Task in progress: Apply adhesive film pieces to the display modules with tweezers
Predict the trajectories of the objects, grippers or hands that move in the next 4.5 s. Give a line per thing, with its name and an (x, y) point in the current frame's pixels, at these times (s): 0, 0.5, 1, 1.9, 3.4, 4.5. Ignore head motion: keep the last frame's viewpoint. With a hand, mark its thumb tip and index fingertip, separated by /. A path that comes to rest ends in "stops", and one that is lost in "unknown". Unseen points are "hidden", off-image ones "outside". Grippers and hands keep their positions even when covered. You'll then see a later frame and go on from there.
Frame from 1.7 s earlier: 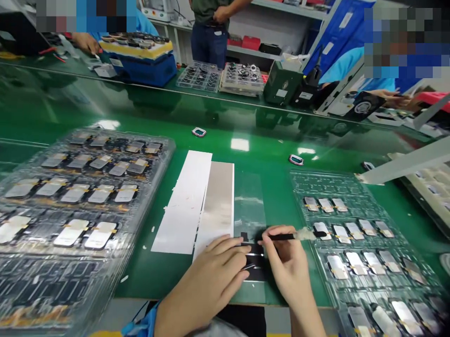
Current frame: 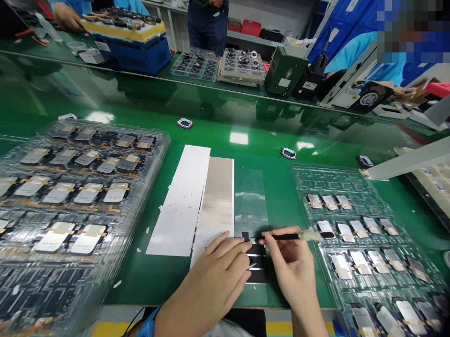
black tweezers with wrapped end: (292, 236) (293, 235) (291, 235) (307, 297) (286, 281) (287, 283)
silver-backed display module: (251, 266) (252, 265) (252, 266) (227, 244) (228, 237) (228, 239)
left hand: (247, 271)/(254, 266) (249, 269)/(253, 267) (248, 271)/(252, 268) (227, 249)/(243, 236) (223, 246)/(237, 214) (224, 243)/(238, 214)
right hand: (268, 236)/(272, 233) (268, 234)/(272, 232) (266, 235)/(271, 233) (267, 269)/(281, 286) (251, 256)/(263, 266) (253, 259)/(264, 270)

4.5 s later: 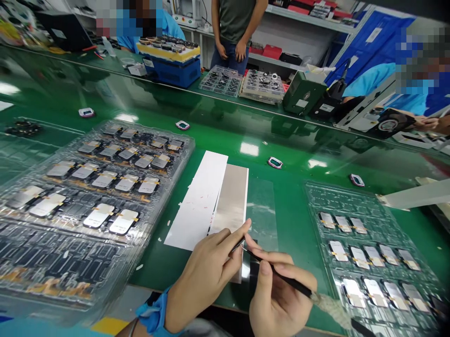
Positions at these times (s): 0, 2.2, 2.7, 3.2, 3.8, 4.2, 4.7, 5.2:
black tweezers with wrapped end: (301, 287) hidden hidden hidden (297, 243) (297, 243) (311, 252) (313, 289)
silver-backed display module: (238, 244) hidden hidden (378, 232) stops
silver-backed display module: (124, 222) (122, 226) (110, 227) (246, 310) (260, 274) (259, 275) (249, 256) (239, 249)
left hand: (237, 245)/(253, 220) (122, 223)/(125, 220) (116, 220)/(126, 217) (238, 312)/(238, 319) (256, 277)/(259, 279) (255, 277)/(258, 279) (247, 259)/(244, 269) (244, 250)/(253, 246)

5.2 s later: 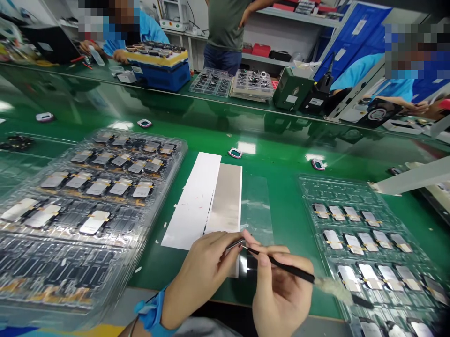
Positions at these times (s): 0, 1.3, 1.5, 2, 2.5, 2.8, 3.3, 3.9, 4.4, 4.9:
black tweezers with wrapped end: (301, 274) (288, 275) stops
left hand: (239, 245)/(248, 240) (232, 244)/(245, 216) stops
right hand: (266, 254)/(277, 261) (252, 252)/(262, 257) (252, 254)/(262, 258) (252, 252)/(263, 258) (251, 251)/(262, 257) (250, 252)/(261, 257) (249, 252)/(259, 256) (249, 251)/(259, 256) (253, 253)/(262, 257) (249, 253)/(257, 258)

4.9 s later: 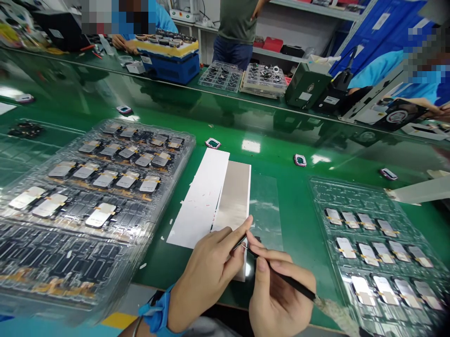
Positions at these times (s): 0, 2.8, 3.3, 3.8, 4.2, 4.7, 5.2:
black tweezers with wrapped end: (304, 290) hidden hidden (312, 251) (304, 247) (324, 253) (309, 262)
silver-backed display module: (240, 242) hidden hidden (401, 223) stops
silver-backed display module: (100, 214) (62, 232) (1, 250) (254, 317) (265, 277) (262, 269) (241, 247)
left hand: (239, 245)/(254, 216) (113, 196)/(101, 195) (90, 214)/(89, 207) (237, 311)/(232, 322) (256, 274)/(264, 278) (256, 269)/(260, 276) (243, 248)/(246, 251)

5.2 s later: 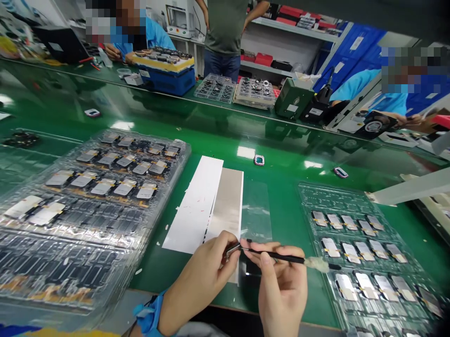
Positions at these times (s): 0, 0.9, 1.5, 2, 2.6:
black tweezers with wrapped end: (292, 258) (280, 267) (279, 267) (279, 269) (279, 271)
left hand: (235, 250)/(238, 252) (229, 244)/(239, 219) stops
right hand: (267, 252)/(277, 252) (251, 252)/(262, 258) stops

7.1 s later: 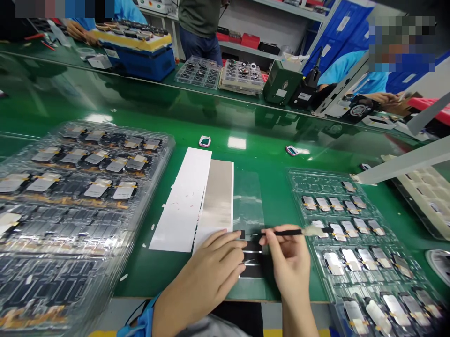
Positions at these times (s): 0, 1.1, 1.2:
black tweezers with wrapped end: (292, 232) (288, 271) (285, 270)
silver-backed display module: (244, 263) (223, 243) (223, 242)
left hand: (242, 264)/(247, 268) (225, 246)/(239, 218) (225, 247)/(238, 215)
right hand: (269, 231)/(275, 230) (253, 254)/(263, 259) (251, 252)/(261, 258)

